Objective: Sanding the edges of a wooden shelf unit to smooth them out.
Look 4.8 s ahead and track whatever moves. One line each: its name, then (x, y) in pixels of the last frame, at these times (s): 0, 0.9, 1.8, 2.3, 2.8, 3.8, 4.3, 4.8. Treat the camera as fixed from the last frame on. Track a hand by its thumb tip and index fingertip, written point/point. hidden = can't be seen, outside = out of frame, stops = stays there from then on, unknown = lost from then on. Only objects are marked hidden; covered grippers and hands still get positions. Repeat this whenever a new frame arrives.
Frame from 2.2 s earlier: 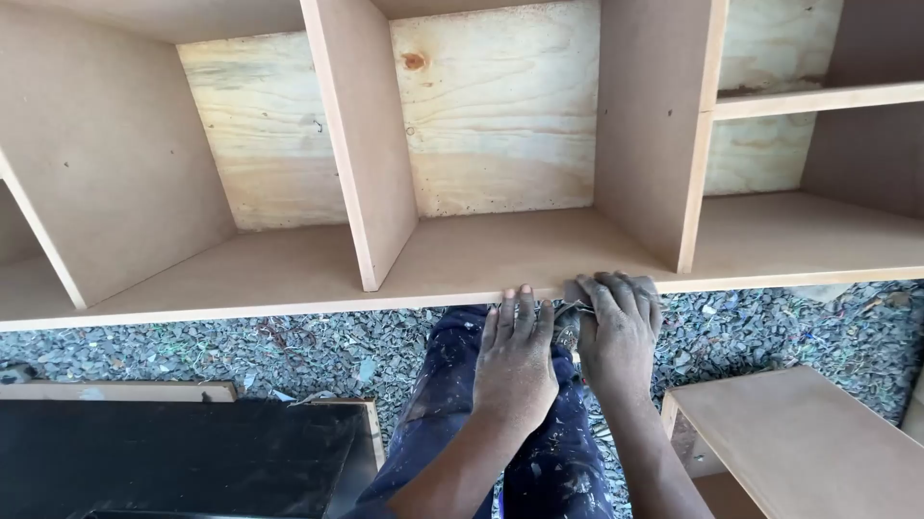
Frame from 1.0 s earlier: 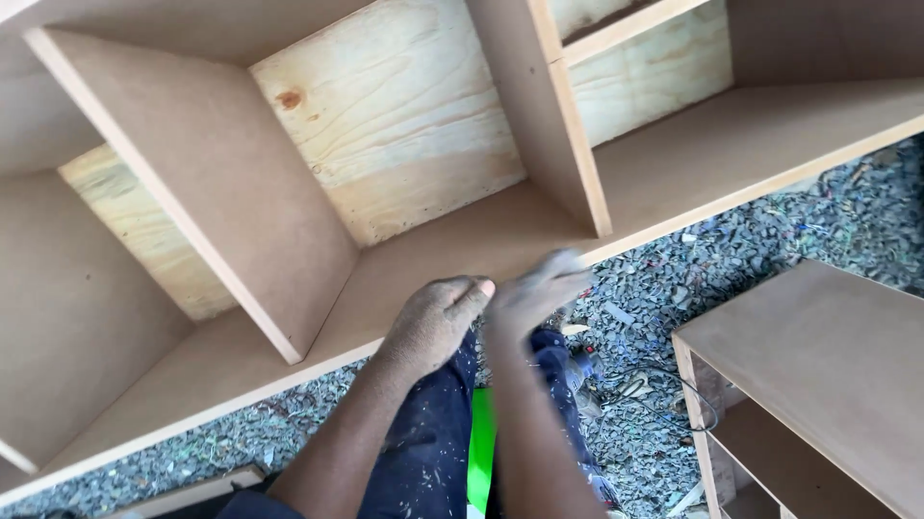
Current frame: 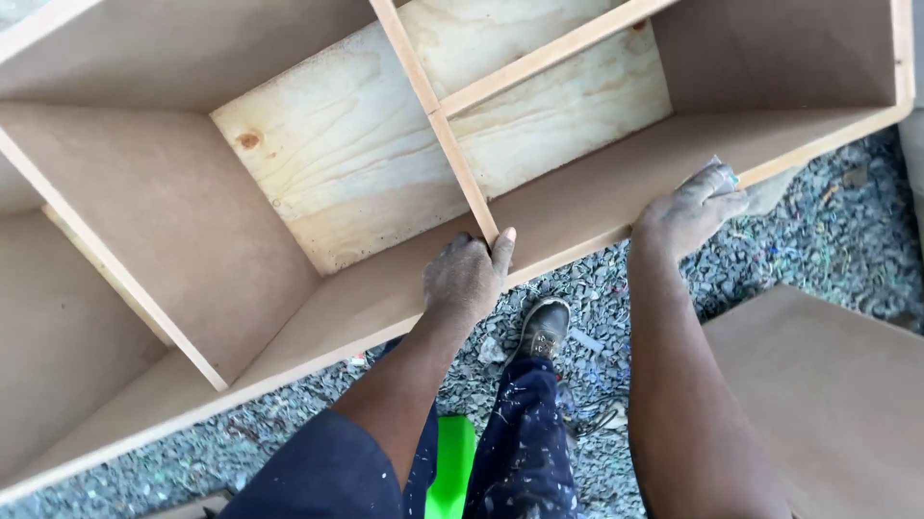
folded grey sandpaper: (713, 179) (562, 272) (569, 268) (573, 304) (571, 313) (575, 280) (540, 288) (583, 263)
left hand: (511, 232)/(487, 256) (526, 228)/(504, 262) (497, 213)/(497, 271) (494, 219)/(493, 272) (517, 229)/(495, 272) (515, 219)/(498, 260) stops
right hand: (725, 170)/(755, 191) (549, 262)/(548, 270) (558, 254)/(549, 271) (570, 283)/(571, 284) (565, 292)/(560, 290) (575, 267)/(569, 280) (516, 286)/(524, 287) (573, 257)/(569, 276)

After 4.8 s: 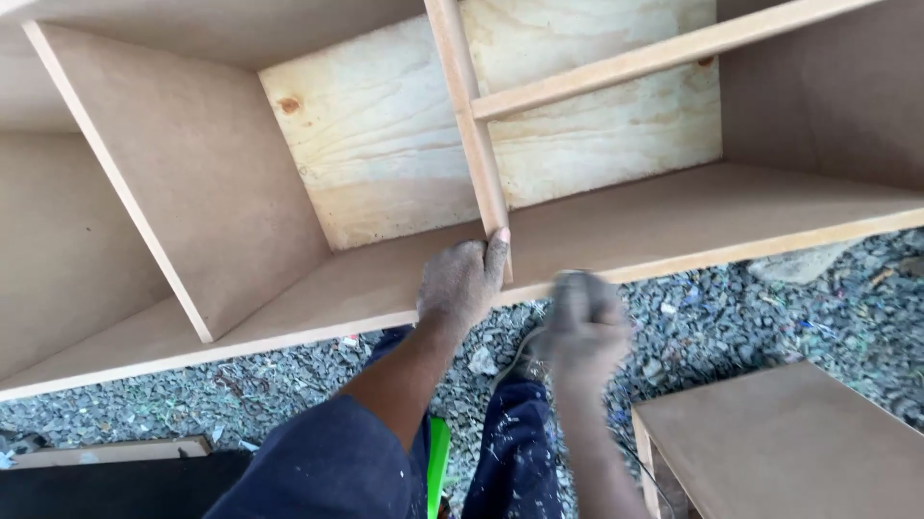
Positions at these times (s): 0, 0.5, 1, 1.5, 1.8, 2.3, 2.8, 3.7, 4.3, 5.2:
folded grey sandpaper: (575, 294) (567, 300) (529, 310) (561, 302) (590, 228) (568, 245) (564, 239) (570, 235) (575, 267) (560, 232)
left hand: (508, 233)/(492, 271) (506, 232)/(490, 271) (505, 233)/(488, 269) (507, 232)/(490, 268) (526, 249)/(489, 273) (522, 249)/(492, 272) (558, 319)/(554, 273) (486, 238)/(482, 253) (493, 227)/(484, 260) (509, 240)/(488, 266)
right hand: (565, 285)/(556, 304) (548, 291)/(553, 291) (508, 300)/(504, 304) (538, 291)/(565, 299) (576, 223)/(603, 218) (558, 229)/(578, 253) (552, 224)/(578, 247) (543, 238)/(586, 240) (557, 317)/(543, 278) (531, 233)/(546, 233)

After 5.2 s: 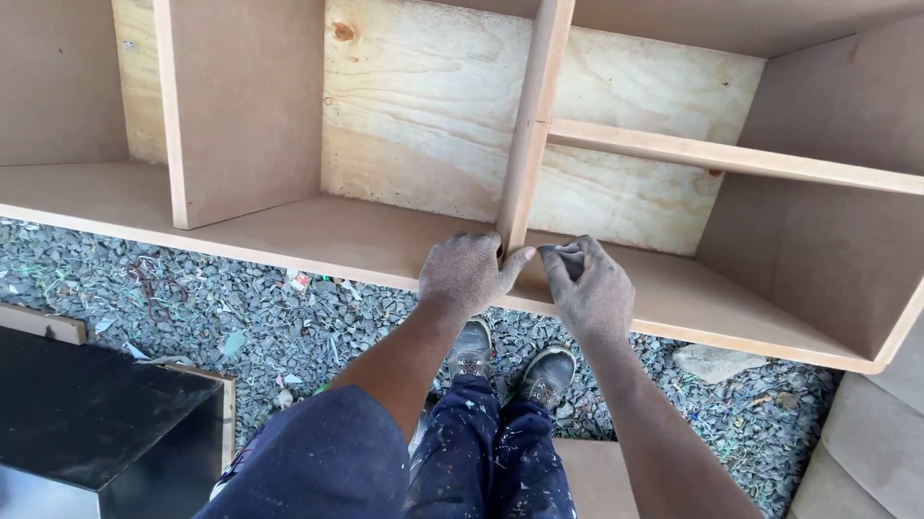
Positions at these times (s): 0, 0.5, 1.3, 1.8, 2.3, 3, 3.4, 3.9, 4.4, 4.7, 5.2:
folded grey sandpaper: (570, 261) (546, 282) (550, 277) (550, 275) (549, 275) (549, 278) (550, 278) (550, 275) (552, 270) (548, 273) (536, 278)
left hand: (529, 251)/(494, 265) (522, 243)/(495, 264) (511, 283)/(497, 268) (512, 254)/(490, 274) (515, 253)/(494, 271) (515, 253)/(487, 269) (518, 252)/(487, 270) (513, 236)/(487, 272) (467, 242)/(451, 264) (459, 255)/(441, 272) (468, 244)/(443, 280)
right hand: (547, 252)/(556, 258) (519, 271)/(546, 271) (535, 266)/(548, 277) (537, 264)/(549, 274) (534, 265)/(549, 276) (533, 265)/(549, 278) (535, 265)/(549, 277) (534, 265)/(551, 277) (533, 260)/(551, 271) (528, 265)/(544, 279) (505, 278)/(528, 280)

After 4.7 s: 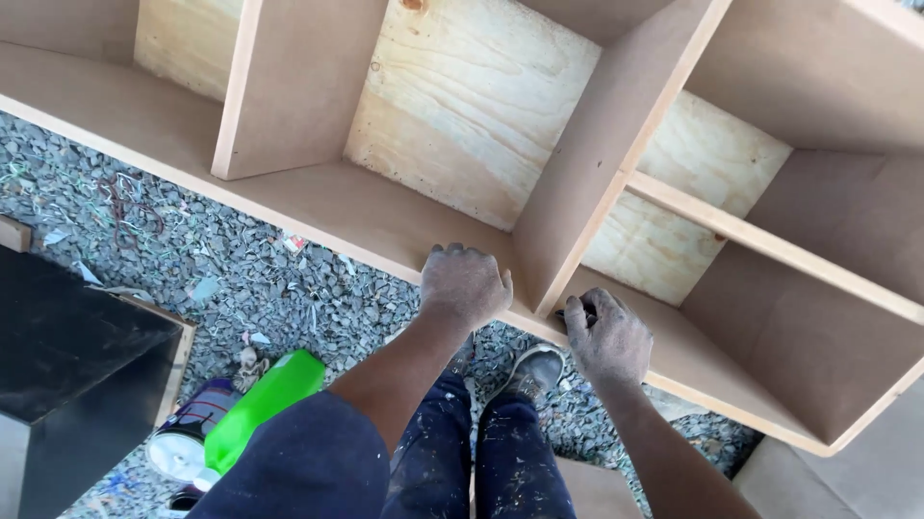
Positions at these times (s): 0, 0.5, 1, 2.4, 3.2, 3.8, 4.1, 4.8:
folded grey sandpaper: (586, 313) (577, 317) (549, 278) (576, 277) (577, 277) (568, 307) (564, 307) (579, 273)
left hand: (506, 275)/(478, 284) (519, 268)/(485, 295) (502, 236)/(490, 252) (493, 244)/(487, 259) (526, 264)/(513, 270) (553, 264)/(513, 267) stops
right hand: (571, 301)/(578, 315) (553, 312)/(562, 313) (538, 292)/(545, 284) (579, 286)/(595, 274) (573, 291)/(568, 284) (578, 296)/(581, 283) (551, 322)/(561, 316) (565, 283)/(583, 279)

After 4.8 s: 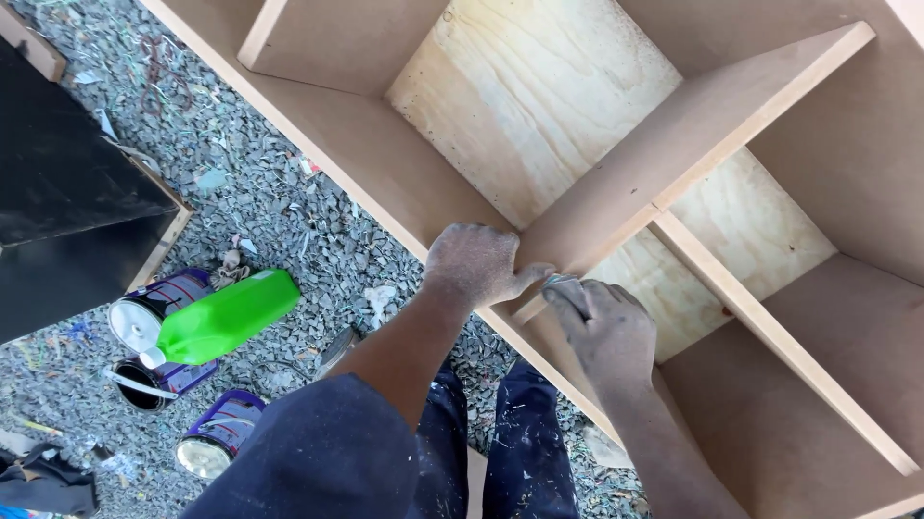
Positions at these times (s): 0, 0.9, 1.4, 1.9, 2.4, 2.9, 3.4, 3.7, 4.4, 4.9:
folded grey sandpaper: (566, 293) (534, 315) (588, 295) (568, 305) (580, 275) stops
right hand: (548, 297)/(567, 300) (518, 325)/(548, 331) (578, 287)/(589, 297) (601, 269)/(588, 273) (576, 264)/(579, 269) (578, 261)/(572, 268) (565, 275)/(581, 278) (558, 264)/(585, 281) (558, 267)/(571, 288) (557, 265)/(567, 291)

